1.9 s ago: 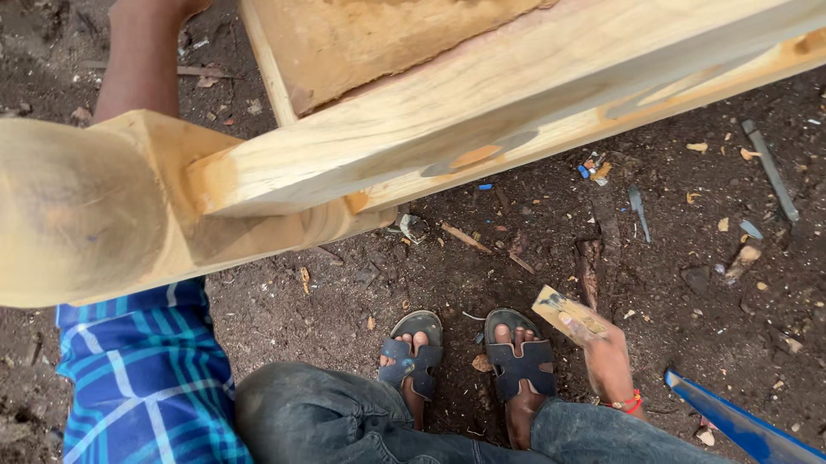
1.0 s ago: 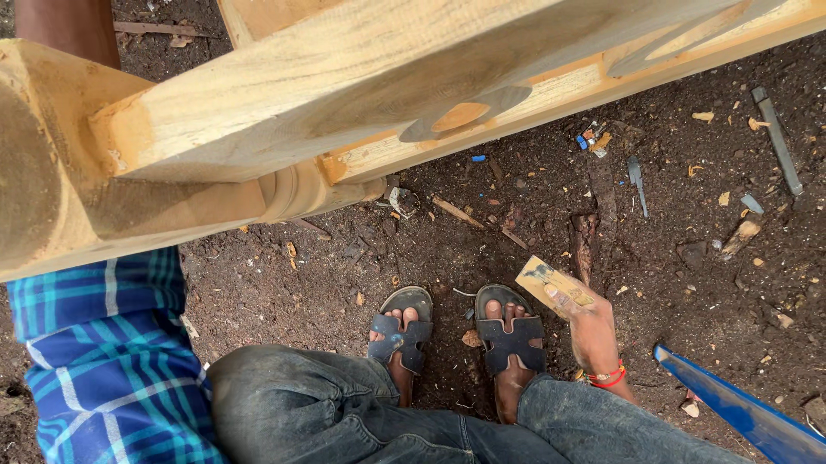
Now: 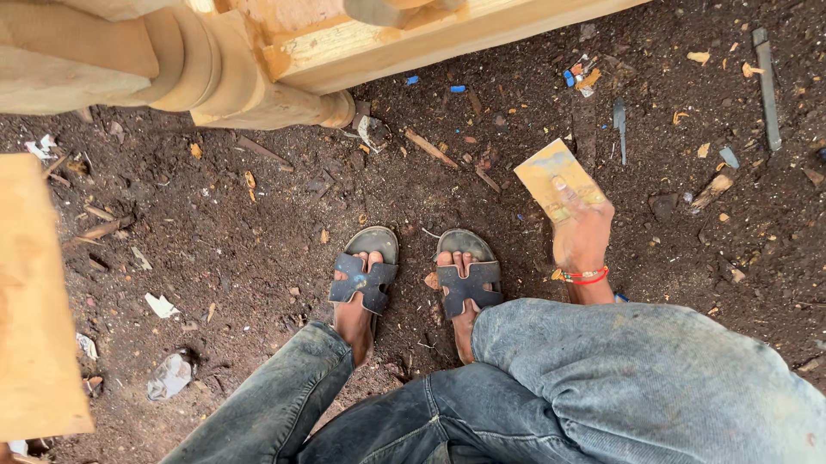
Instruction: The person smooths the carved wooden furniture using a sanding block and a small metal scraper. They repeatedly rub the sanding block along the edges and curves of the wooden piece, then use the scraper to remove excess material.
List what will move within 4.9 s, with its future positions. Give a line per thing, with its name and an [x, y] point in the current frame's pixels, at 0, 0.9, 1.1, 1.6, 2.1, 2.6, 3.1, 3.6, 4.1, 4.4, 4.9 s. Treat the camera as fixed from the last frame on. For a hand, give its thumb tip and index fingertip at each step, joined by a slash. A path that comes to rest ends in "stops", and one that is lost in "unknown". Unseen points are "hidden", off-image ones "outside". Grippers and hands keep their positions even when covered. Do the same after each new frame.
flat rectangular board with wood putty: [28, 296] [315, 275] [330, 268] [497, 191] [547, 143] stops
small flat metal scraper: [559, 183] [406, 261] [452, 248] [716, 221] [579, 222] [572, 207] [514, 194] stops
left hand: [191, 281]/[216, 270] [229, 256]/[241, 255] [239, 237]/[250, 242] [398, 178]/[404, 175] [391, 205]/[399, 188] [325, 268]/[348, 261] [243, 274]/[247, 276] [220, 285]/[226, 266] [209, 317]/[216, 306] [214, 335]/[224, 327] [217, 326]/[225, 314]
right hand: [563, 189]/[562, 173] [439, 243]/[422, 243] [486, 230]/[469, 217] [732, 219]/[740, 202] [571, 225]/[560, 210] [562, 205]/[566, 195] [577, 199]/[571, 174] [589, 187]/[583, 180] [378, 171]/[355, 161] [343, 154]/[316, 144] [331, 160]/[310, 151]

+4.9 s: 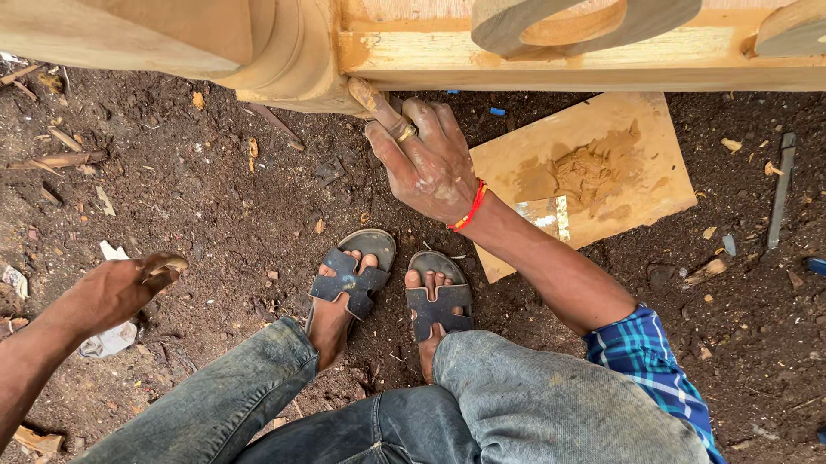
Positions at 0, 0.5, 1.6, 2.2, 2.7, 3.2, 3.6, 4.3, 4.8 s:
left hand: [168, 278]/[176, 266] [173, 273]/[181, 264] [182, 260]/[191, 254] [197, 241]/[196, 238] [232, 222]/[228, 220] [208, 252]/[206, 252] [179, 274]/[187, 268] [180, 273]/[191, 267] [181, 265]/[190, 257]
right hand: [386, 142]/[374, 126] [390, 145]/[377, 132] [410, 153]/[394, 143] [540, 220]/[536, 200] [583, 255]/[578, 235] [502, 223]/[507, 202] [376, 147]/[350, 125] [376, 158]/[362, 140] [392, 139]/[377, 130]

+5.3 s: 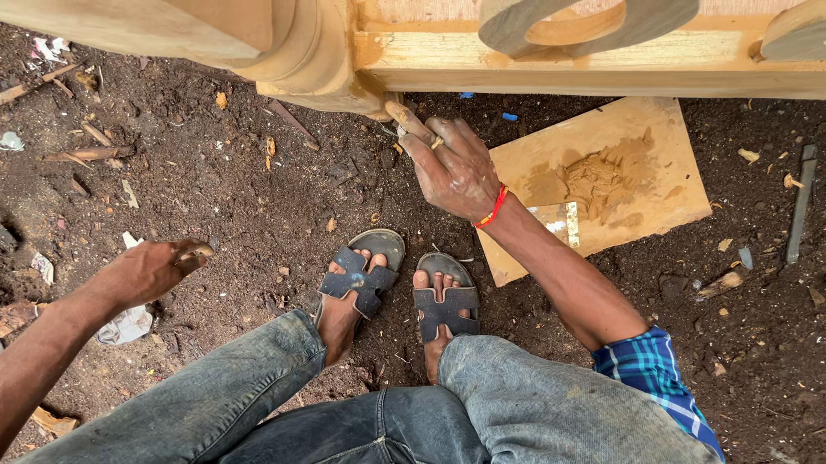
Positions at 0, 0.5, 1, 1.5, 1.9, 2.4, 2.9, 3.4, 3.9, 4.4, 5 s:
left hand: [201, 260]/[210, 252] [201, 265]/[209, 256] [203, 269]/[210, 259] [203, 265]/[206, 260] [201, 262]/[210, 253] [199, 260]/[205, 252] [198, 265]/[204, 256] [196, 263]/[205, 257] [203, 248]/[204, 251] [204, 249]/[211, 246] [200, 243]/[204, 246]
right hand: [419, 149]/[406, 134] [415, 149]/[403, 136] [397, 155]/[385, 142] [409, 152]/[401, 144] [405, 157]/[396, 144] [450, 141]/[423, 118] [414, 156]/[397, 130] [384, 147]/[370, 128] [387, 143]/[372, 121] [397, 140]/[381, 117] [413, 144]/[396, 130]

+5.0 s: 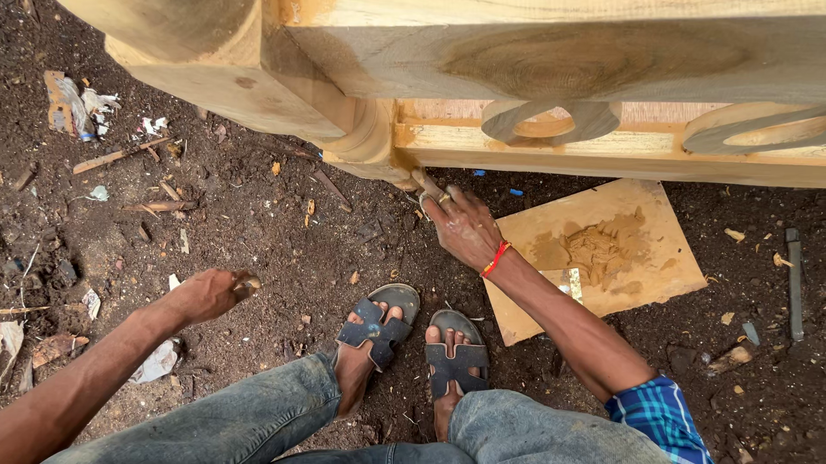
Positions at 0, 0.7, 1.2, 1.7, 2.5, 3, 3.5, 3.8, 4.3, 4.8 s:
left hand: [245, 287]/[247, 291] [275, 269]/[273, 270] [286, 240]/[285, 244] [272, 251]/[260, 255] [252, 298]/[257, 301] [251, 298]/[256, 297] [252, 297]/[255, 302] [249, 297]/[254, 295] stops
right hand: [440, 214]/[427, 202] [515, 290]/[512, 279] [600, 331]/[600, 309] [608, 313]/[612, 306] [401, 176]/[364, 143] [425, 183]/[397, 168] [398, 169]/[387, 150] [408, 184]/[391, 179] [425, 173]/[404, 163] [399, 186]/[377, 167]

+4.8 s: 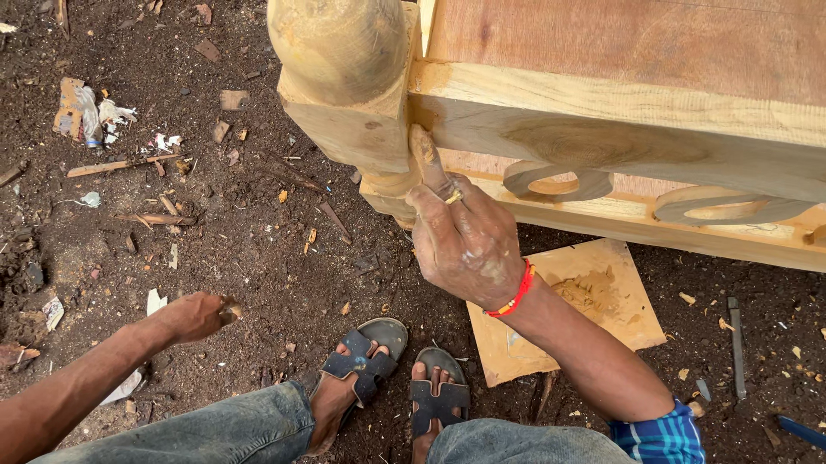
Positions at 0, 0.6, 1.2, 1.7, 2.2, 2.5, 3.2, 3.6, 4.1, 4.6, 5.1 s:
right hand: [433, 216]/[425, 197] [424, 201]/[428, 168] [455, 207]/[443, 187] [449, 219]/[438, 199] [433, 242]/[434, 195] [449, 220]/[450, 181] [437, 244]/[447, 221] [427, 229]/[447, 203] [430, 223]/[421, 192] [428, 244]/[409, 207] [436, 237]/[440, 217]

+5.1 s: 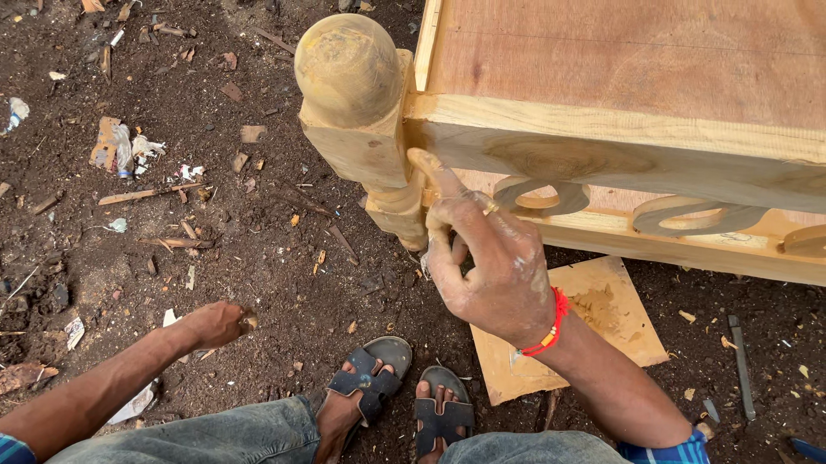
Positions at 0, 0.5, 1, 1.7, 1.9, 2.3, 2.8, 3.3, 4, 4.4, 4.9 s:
left hand: [250, 323]/[251, 326] [251, 322]/[252, 324] [248, 325]/[250, 329] [249, 325]/[255, 322] [251, 323]/[250, 328] [252, 313]/[252, 317] [252, 316]/[256, 315] [243, 313]/[247, 315] [241, 306]/[243, 307] [247, 303]/[249, 305] [247, 306]/[246, 311]
right hand: [429, 230]/[429, 208] [431, 237]/[419, 216] [418, 188]/[420, 116] [459, 225]/[443, 207] [466, 202]/[443, 178] [470, 220]/[447, 197] [445, 202]/[433, 184] [445, 205]/[450, 178] [432, 217]/[446, 192] [439, 222]/[429, 200] [446, 222]/[435, 205]

